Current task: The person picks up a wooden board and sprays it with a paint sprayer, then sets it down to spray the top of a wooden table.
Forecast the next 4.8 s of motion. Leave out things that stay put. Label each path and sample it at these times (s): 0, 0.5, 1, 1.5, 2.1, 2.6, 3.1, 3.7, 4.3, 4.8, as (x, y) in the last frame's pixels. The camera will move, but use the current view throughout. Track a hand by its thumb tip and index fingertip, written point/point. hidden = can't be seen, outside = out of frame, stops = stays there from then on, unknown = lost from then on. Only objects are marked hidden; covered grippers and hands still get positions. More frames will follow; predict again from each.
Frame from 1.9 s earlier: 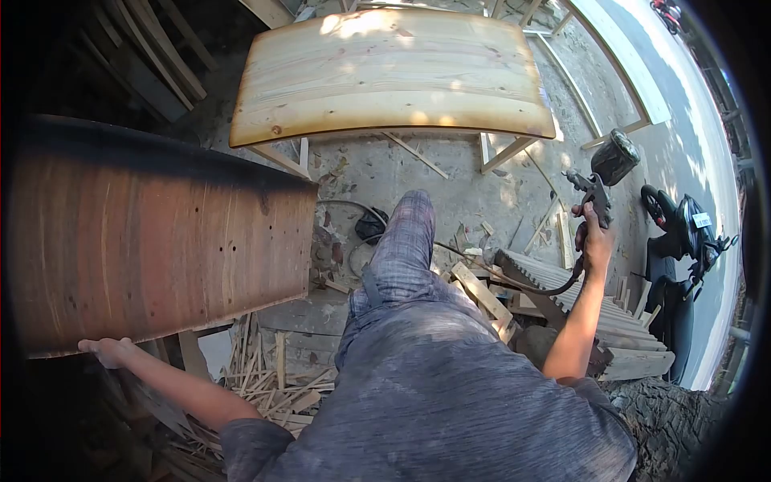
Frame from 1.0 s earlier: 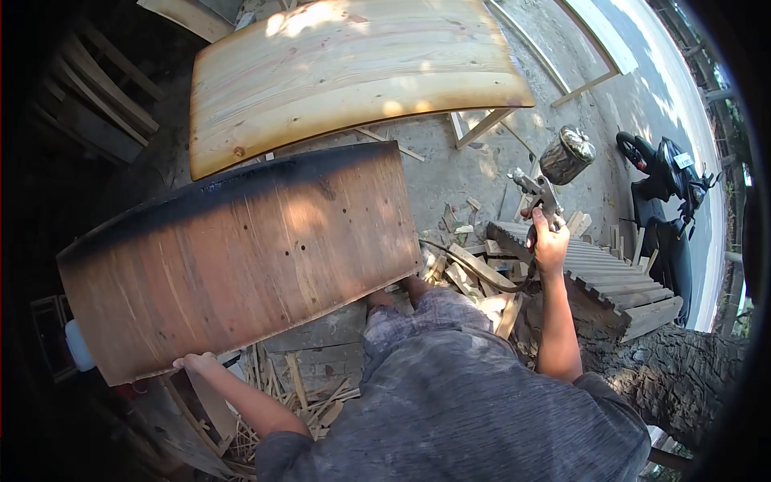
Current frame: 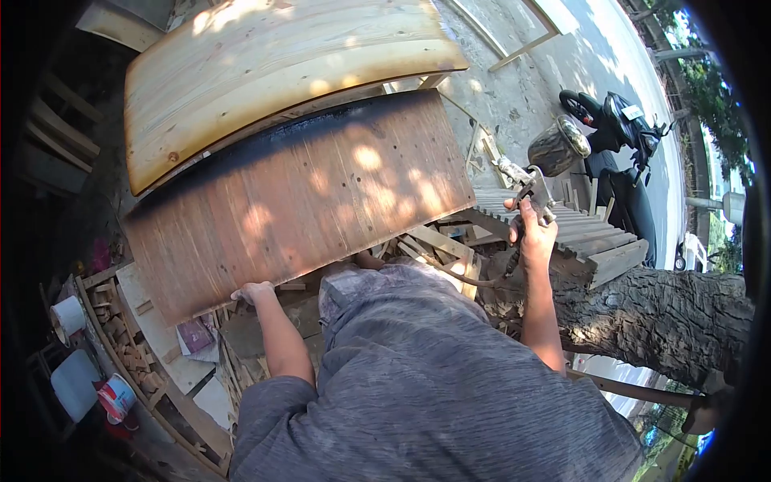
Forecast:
brown plywood board: (307, 199) (328, 185) (327, 180) (313, 184) (308, 190) (320, 182) (332, 176) (329, 174) (279, 197) hidden
metal paint spray gun with cup and hose: (537, 177) (547, 176) (533, 166) (400, 126) (369, 129) (387, 133) (490, 115) (509, 116) (244, 170) (135, 205)
left hand: (231, 301)/(244, 293) (245, 279)/(258, 270) (258, 270)/(270, 256) (260, 267)/(270, 245) (249, 274)/(262, 246) (245, 273)/(258, 256) (250, 277)/(262, 268) (249, 276)/(262, 262) (243, 283)/(252, 261) unknown
right hand: (525, 199)/(517, 203) (535, 197)/(527, 201) (522, 186)/(513, 190) (387, 151)/(390, 163) (359, 157)/(366, 157) (378, 161)/(383, 163) (478, 126)/(475, 140) (495, 125)/(494, 134) (239, 200)/(257, 204) (134, 230)/(150, 229)

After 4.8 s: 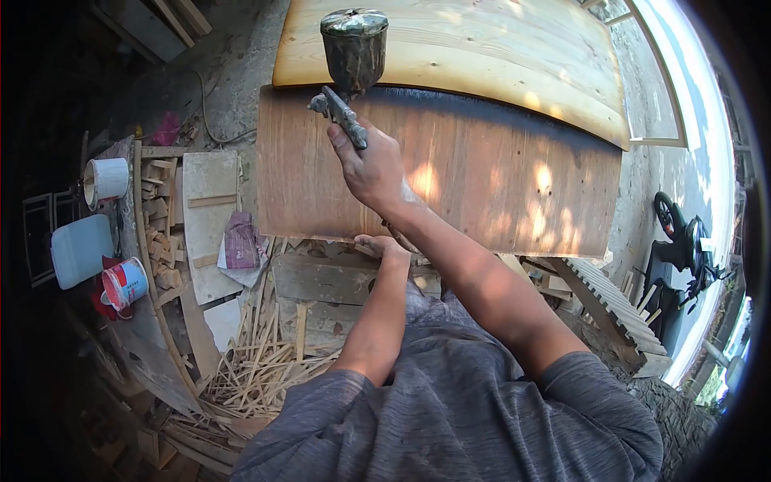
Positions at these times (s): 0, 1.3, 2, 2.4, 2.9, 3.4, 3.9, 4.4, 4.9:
brown plywood board: hidden (427, 171) (449, 176) (461, 178) (481, 174) (491, 175) (493, 175) (498, 179) (483, 178)
metal paint spray gun with cup and hose: (346, 99) (453, 125) (437, 118) (609, 190) (647, 217) (659, 218) (669, 216) (620, 181) (509, 121)
right hand: (332, 129)/(347, 140) (431, 153)/(437, 165) (422, 151)/(429, 150) (593, 206)/(590, 205) (633, 222)/(631, 223) (648, 223)/(640, 229) (661, 216)/(656, 220) (611, 196)/(604, 198) (497, 152)/(498, 146)

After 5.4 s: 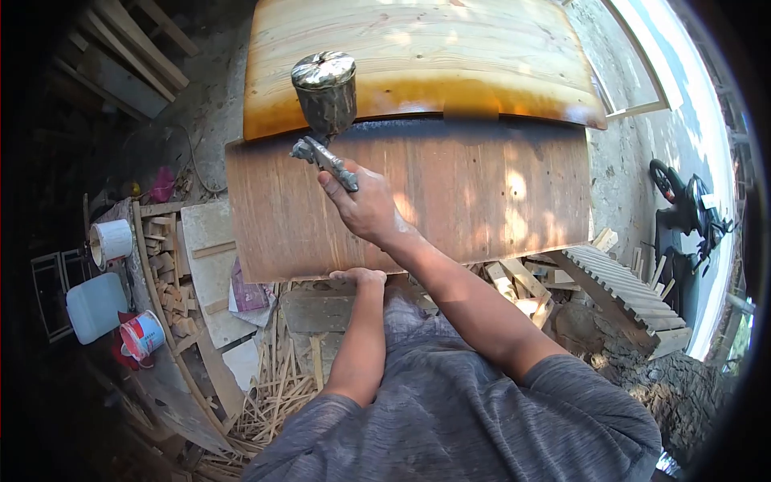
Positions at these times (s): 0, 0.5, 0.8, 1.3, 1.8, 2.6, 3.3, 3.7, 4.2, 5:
brown plywood board: (425, 195) (414, 196) (404, 198) (371, 220) (282, 277) (481, 40) (642, 233) (634, 298) (614, 278) (614, 278)
metal paint spray gun with cup and hose: (325, 139) (529, 143) (618, 168) (657, 179) (641, 181) (659, 302) (642, 337) (643, 339) (663, 268) (584, 132)
right hand: (321, 175)/(329, 169) (519, 171)/(520, 165) (606, 183)/(604, 184) (647, 184)/(645, 186) (631, 196)/(621, 195) (647, 310)/(643, 304) (637, 344)/(629, 339) (635, 347)/(631, 339) (628, 292)/(625, 289) (540, 193)/(539, 192)

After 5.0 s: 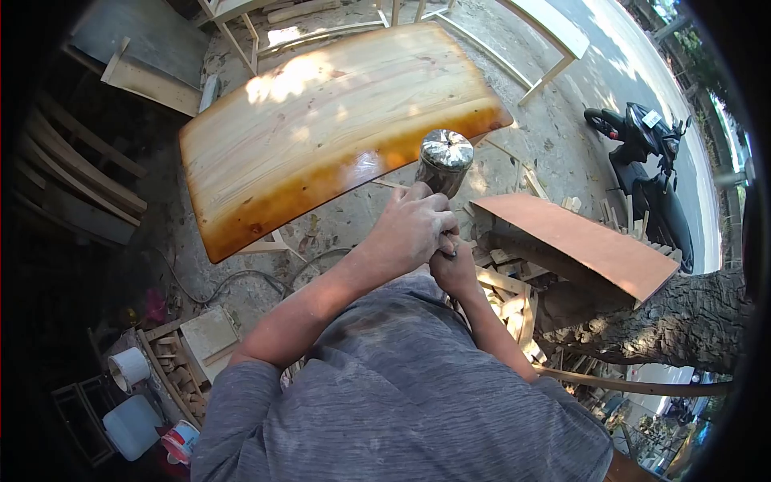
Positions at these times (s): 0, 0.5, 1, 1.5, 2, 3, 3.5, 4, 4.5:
metal paint spray gun with cup and hose: (441, 181) (538, 138) (432, 151) (417, 146) (464, 122) (410, 139) (237, 209) (229, 228) (396, 155)
left hand: (450, 245)/(455, 226) (359, 289)/(339, 272) (361, 271)/(346, 264) (381, 240)/(372, 239) (336, 317)/(331, 323) (297, 349)/(305, 355) (255, 387)/(262, 390) (273, 385)/(280, 390) (233, 330)/(239, 334)
right hand: (425, 246)/(427, 243) (524, 150)/(525, 158) (436, 174)/(434, 184) (423, 165)/(425, 183) (461, 135)/(462, 146) (402, 153)/(409, 167) (230, 228)/(246, 232) (227, 248)/(242, 248) (377, 173)/(391, 175)

